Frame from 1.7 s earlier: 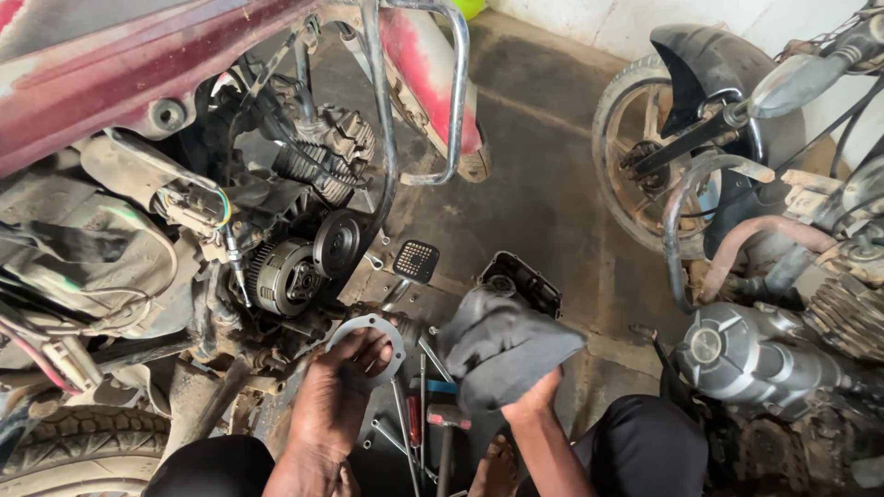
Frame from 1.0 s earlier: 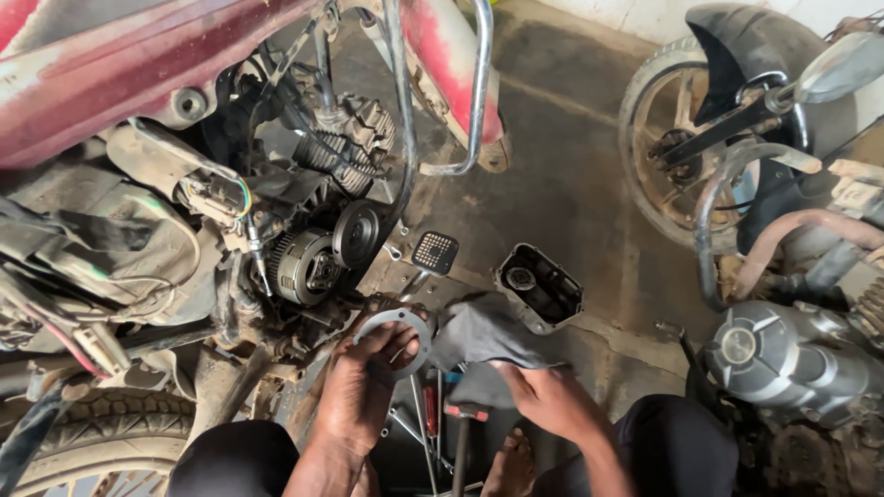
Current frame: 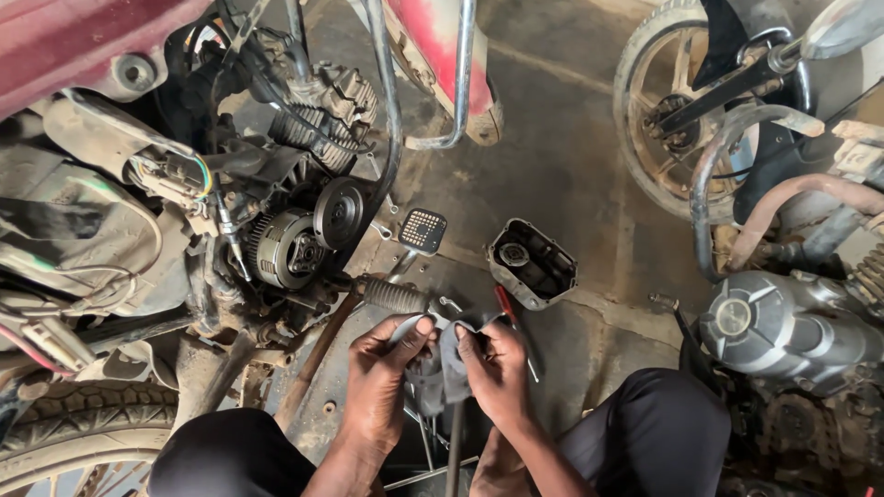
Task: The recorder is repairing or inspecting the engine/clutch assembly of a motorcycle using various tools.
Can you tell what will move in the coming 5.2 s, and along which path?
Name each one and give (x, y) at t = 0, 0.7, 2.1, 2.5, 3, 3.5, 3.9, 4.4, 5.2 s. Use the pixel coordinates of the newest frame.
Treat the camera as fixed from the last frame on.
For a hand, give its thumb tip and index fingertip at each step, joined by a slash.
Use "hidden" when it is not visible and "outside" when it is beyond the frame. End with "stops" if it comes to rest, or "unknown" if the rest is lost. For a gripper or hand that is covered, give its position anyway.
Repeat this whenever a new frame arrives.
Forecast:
silver metal ring plate with bolt holes: (420, 327) (433, 327) (468, 277) (490, 272) (496, 279) (467, 297) (464, 304) (518, 280) (475, 299)
grey cloth rag with yellow stripes: (445, 367) (443, 367) (477, 335) (467, 306) (441, 325) (419, 335) (383, 327) (403, 333) (402, 362)
left hand: (427, 328)/(432, 328) (432, 331)/(435, 323) (455, 362)/(458, 358) (475, 320)/(476, 317) (450, 331)/(467, 339) (448, 331)/(438, 315) (427, 329)/(423, 321) (411, 382)/(423, 353) (412, 381)/(402, 384)
right hand: (458, 337)/(457, 333) (451, 333)/(451, 331) (497, 305)/(499, 298) (503, 306)/(509, 303) (507, 311)/(512, 316) (482, 334)/(479, 320) (489, 333)/(484, 311) (530, 305)/(517, 299) (491, 324)/(477, 316)

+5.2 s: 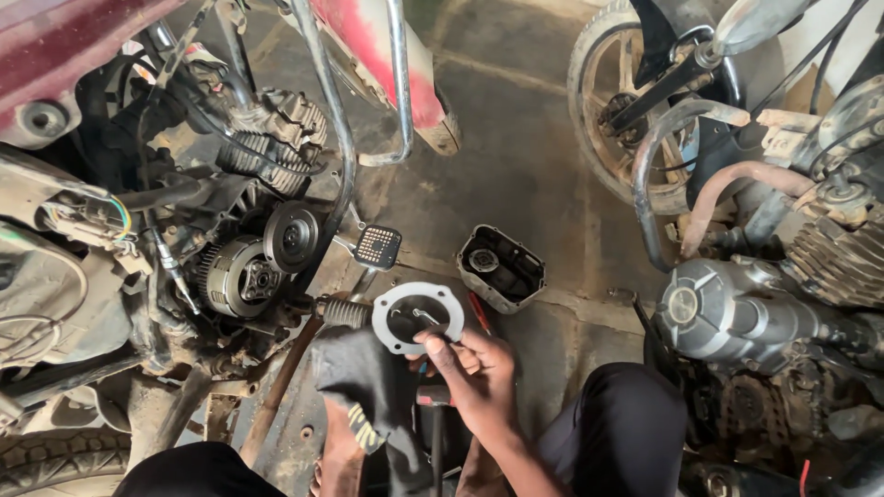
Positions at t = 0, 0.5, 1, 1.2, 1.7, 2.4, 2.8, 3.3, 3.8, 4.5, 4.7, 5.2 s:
silver metal ring plate with bolt holes: (417, 319) (390, 331) (396, 329) (389, 329) (381, 318) (390, 321) (395, 328) (398, 322) (397, 330) (386, 327) (389, 331) (397, 318)
grey cloth rag with yellow stripes: (365, 387) (369, 379) (357, 373) (350, 372) (359, 365) (349, 370) (350, 371) (349, 367) (350, 372) (353, 374) (353, 374) (357, 362)
left hand: (376, 405)/(365, 409) (385, 371)/(375, 356) (376, 369)/(361, 348) (366, 367)/(353, 352) (390, 363)/(371, 343) (376, 361)/(359, 344) (372, 355)/(360, 346) (375, 358)/(358, 341) (368, 354)/(355, 349) (366, 357)/(355, 347) (363, 357)/(355, 346) (390, 362)/(374, 345)
right hand: (434, 344)/(422, 336) (408, 355)/(409, 346) (417, 358)/(415, 357) (403, 368)/(402, 351) (405, 351)/(403, 343) (414, 354)/(414, 353) (404, 360)/(402, 348) (415, 361)/(410, 351) (409, 362)/(409, 353) (399, 361)/(395, 343) (399, 365)/(393, 350) (423, 338)/(430, 348)

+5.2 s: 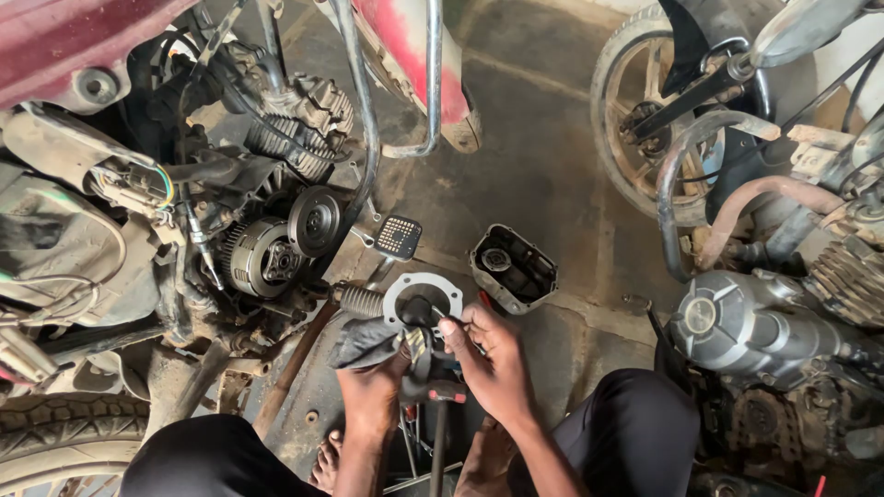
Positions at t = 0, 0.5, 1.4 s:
silver metal ring plate with bolt holes: (421, 305) (418, 311) (419, 340)
grey cloth rag with yellow stripes: (378, 347) (362, 348) (360, 356)
left hand: (410, 349)/(395, 331) (378, 339)/(362, 329) (381, 344)/(369, 322)
right hand: (447, 326)/(453, 336) (419, 345)/(416, 338) (421, 372)/(423, 374)

